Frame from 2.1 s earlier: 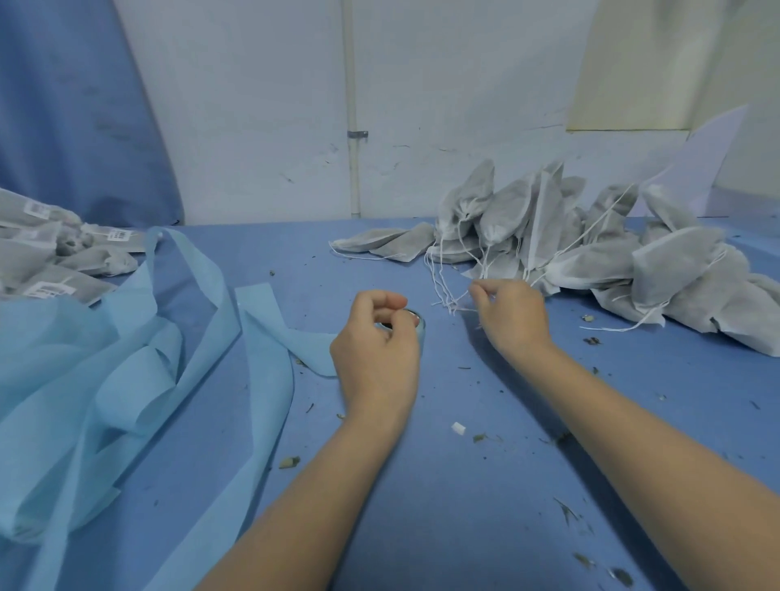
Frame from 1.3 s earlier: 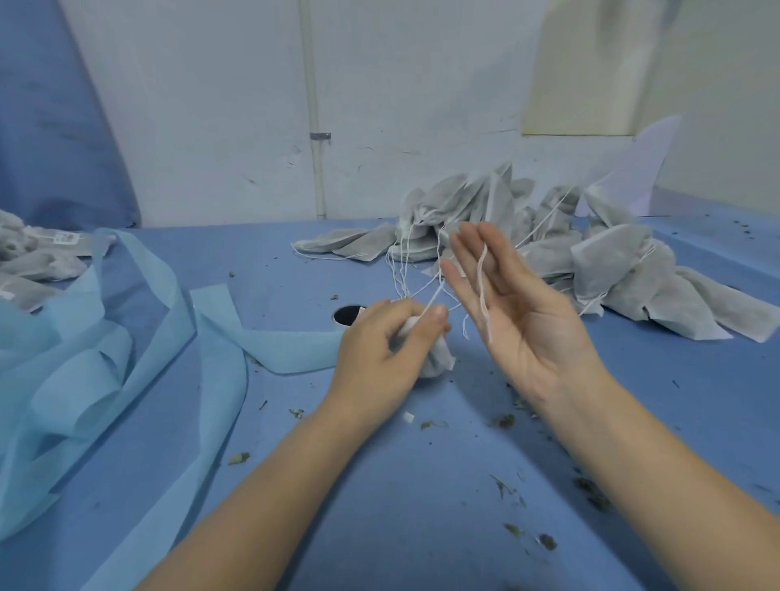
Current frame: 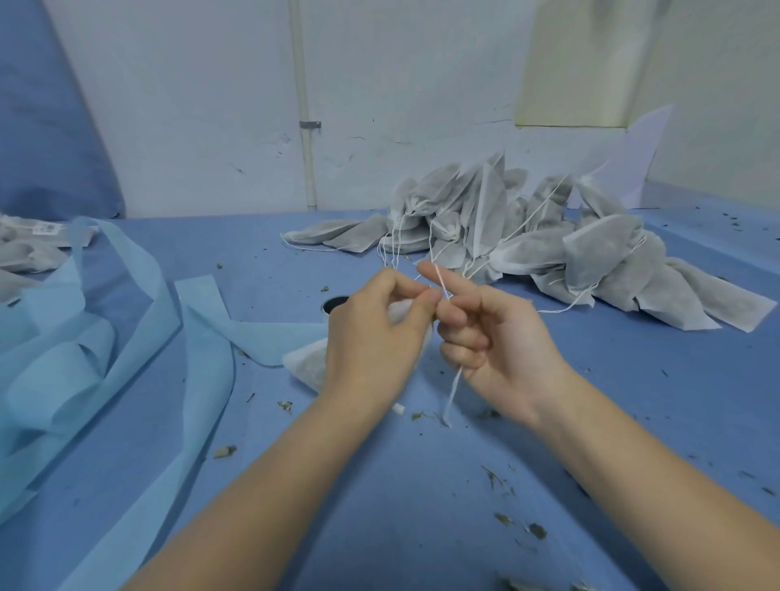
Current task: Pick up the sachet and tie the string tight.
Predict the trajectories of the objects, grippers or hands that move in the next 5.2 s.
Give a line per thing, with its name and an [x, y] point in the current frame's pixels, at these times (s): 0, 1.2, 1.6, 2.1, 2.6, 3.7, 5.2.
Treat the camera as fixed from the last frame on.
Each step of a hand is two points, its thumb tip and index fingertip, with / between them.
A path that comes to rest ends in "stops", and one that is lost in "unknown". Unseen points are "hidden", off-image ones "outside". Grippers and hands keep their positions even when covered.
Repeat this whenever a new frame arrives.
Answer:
white drawstring sachet: [341, 351] [324, 363] [321, 367] [329, 371] [394, 353] [482, 356] [307, 270]
left hand: [436, 283]/[430, 300] [431, 293]/[442, 303] [420, 285]/[431, 301] [439, 284]/[438, 277] [430, 279]/[438, 286] [438, 286]/[418, 289] [278, 266]/[274, 261]
right hand: [448, 310]/[416, 270] [442, 292]/[445, 315] [435, 307]/[430, 311] [453, 289]/[445, 295] [439, 288]/[434, 296] [520, 246]/[522, 259] [366, 330]/[370, 293]

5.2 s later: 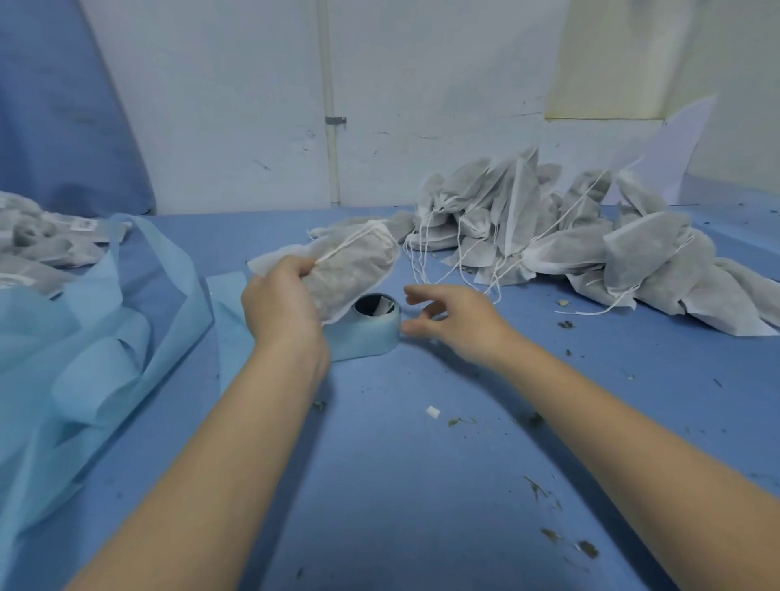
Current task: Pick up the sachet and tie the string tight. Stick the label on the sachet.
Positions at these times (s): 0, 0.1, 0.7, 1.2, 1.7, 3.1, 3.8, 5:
white drawstring sachet: [341, 268] [337, 269] [367, 291] [366, 297] [371, 295] [428, 309] [449, 305] hidden
label roll with blue backing strip: [375, 323] [375, 323] [379, 337] [386, 341] [390, 343] hidden hidden [394, 325]
white barcode label: hidden hidden hidden [400, 337] [403, 339] [433, 311] [465, 304] hidden
left hand: [312, 264]/[308, 259] [310, 266]/[305, 260] [340, 270]/[333, 274] [338, 282]/[331, 283] [339, 280]/[335, 285] [428, 290]/[416, 277] [469, 330]/[450, 277] [378, 261]/[383, 279]
right hand: [397, 329]/[401, 291] [384, 329]/[391, 290] [377, 339]/[387, 297] [402, 334]/[403, 315] [402, 335]/[415, 332] [425, 311]/[446, 301] [456, 262]/[483, 249] [336, 197]/[314, 214]

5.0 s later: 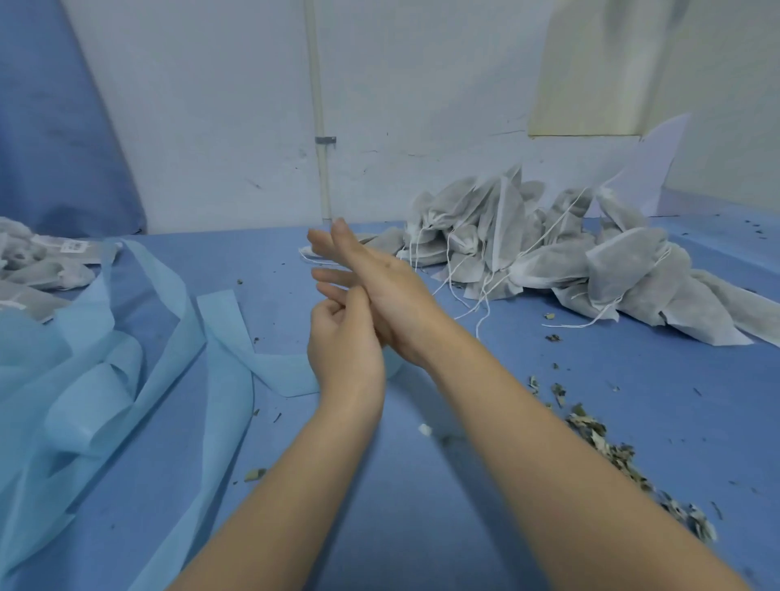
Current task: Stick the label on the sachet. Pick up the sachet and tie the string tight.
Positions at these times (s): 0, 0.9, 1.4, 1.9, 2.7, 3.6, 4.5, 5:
white drawstring sachet: hidden hidden hidden hidden hidden [483, 367] [367, 395] [385, 406]
left hand: [367, 285]/[372, 300] [352, 308]/[361, 297] [354, 309]/[363, 299] [337, 309]/[349, 294] [333, 305]/[342, 295] [516, 360]/[487, 368] [484, 333]/[493, 344] [493, 331]/[494, 342]
right hand: [326, 224]/[304, 239] [448, 301]/[460, 319] [420, 301]/[415, 301] [423, 275]/[421, 260] [409, 263]/[417, 249] [580, 268]/[525, 273] [528, 326]/[536, 351] [511, 349]/[482, 308]

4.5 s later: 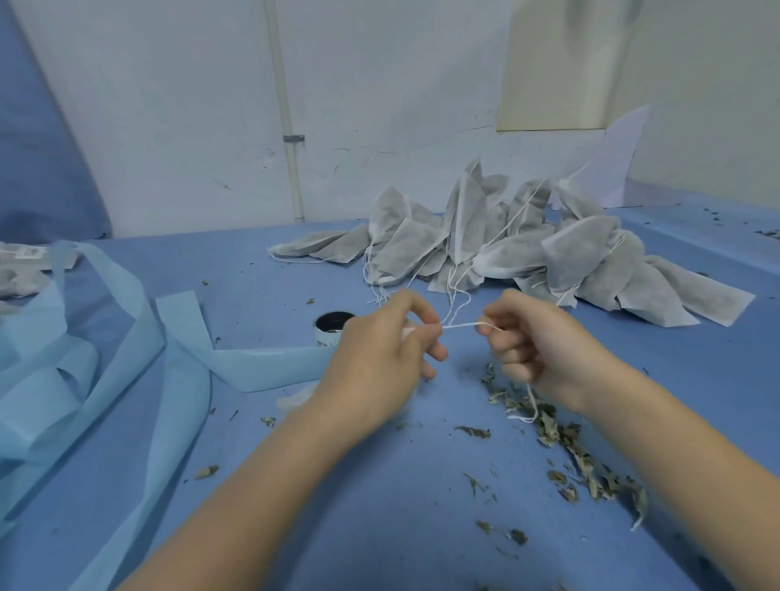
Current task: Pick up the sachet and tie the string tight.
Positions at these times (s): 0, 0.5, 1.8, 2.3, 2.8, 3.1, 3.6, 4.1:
white drawstring sachet: [319, 388] [336, 397] [319, 404] [318, 409] [320, 412] [332, 396] [419, 441] [454, 407]
left hand: [434, 321]/[441, 331] [441, 319]/[442, 329] [429, 322]/[426, 329] [416, 326]/[430, 344] [435, 332]/[435, 322] [418, 327]/[415, 334] [402, 294]/[410, 305] [417, 297]/[407, 298]
right hand: [479, 314]/[485, 336] [462, 336]/[429, 297] [438, 327]/[435, 347] [437, 342]/[433, 347] [446, 330]/[447, 338] [433, 334]/[430, 346] [425, 311]/[429, 325] [476, 276]/[473, 285]

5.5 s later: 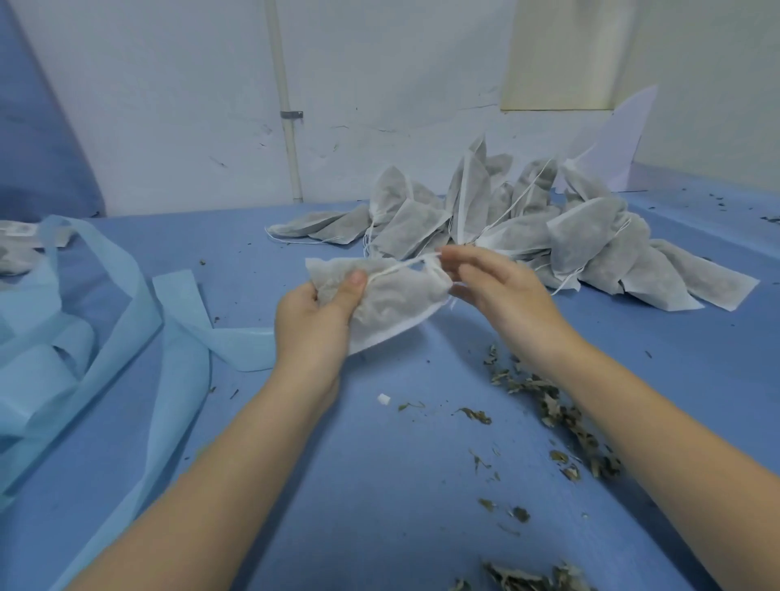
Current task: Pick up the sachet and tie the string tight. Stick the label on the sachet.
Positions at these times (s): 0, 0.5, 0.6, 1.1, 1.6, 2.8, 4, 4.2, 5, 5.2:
white drawstring sachet: [384, 299] [312, 263] [317, 267] [336, 287] [340, 289] [354, 275] [390, 297] [387, 302] outside hidden
label roll with blue backing strip: hidden [328, 321] [331, 322] [351, 327] [346, 332] [337, 313] stops
white barcode label: hidden hidden hidden [368, 322] [368, 329] [383, 304] [405, 292] [396, 303] hidden hidden
left hand: [359, 269]/[365, 284] [275, 245]/[278, 260] [280, 246]/[281, 263] [301, 256]/[292, 275] [305, 260]/[295, 282] [346, 257]/[334, 268] [414, 321]/[395, 272] [400, 269]/[394, 275] [320, 258]/[328, 269] [325, 257]/[320, 259]
right hand: [452, 272]/[429, 255] [331, 336]/[333, 290] [333, 336]/[337, 296] [348, 341]/[363, 297] [369, 326]/[378, 317] [361, 316]/[381, 303] [392, 255]/[408, 249] [392, 274]/[387, 261] [239, 188]/[255, 177] [297, 196]/[287, 214]

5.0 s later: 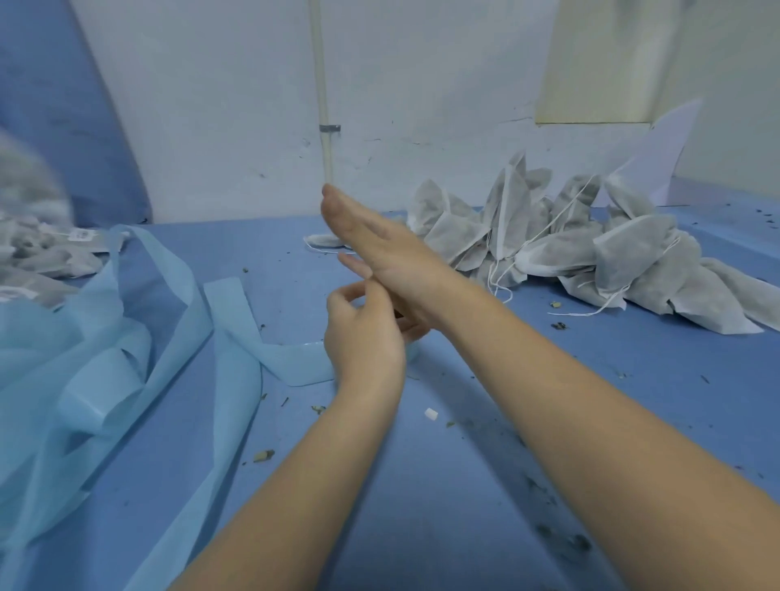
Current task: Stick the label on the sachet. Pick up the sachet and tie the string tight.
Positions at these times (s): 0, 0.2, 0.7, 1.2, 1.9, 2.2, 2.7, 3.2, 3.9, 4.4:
white drawstring sachet: [456, 239] [456, 239] [456, 239] [442, 253] [511, 327] [518, 349] [484, 379] [427, 409] [427, 438] [391, 422]
left hand: [373, 272]/[380, 283] [378, 271]/[372, 272] [339, 284]/[340, 273] [334, 285]/[336, 273] [476, 332]/[461, 274] [513, 352]/[480, 279] [472, 348]/[450, 317] [500, 361]/[452, 334] [499, 334]/[482, 367] [453, 315]/[460, 323]
right hand: [307, 205]/[313, 193] [355, 212]/[341, 228] [447, 281]/[425, 257] [435, 256]/[430, 267] [521, 290]/[514, 264] [500, 294]/[497, 261] [481, 299]/[507, 352] [459, 334]/[451, 347] [479, 297]/[490, 344] [498, 320]/[480, 313]

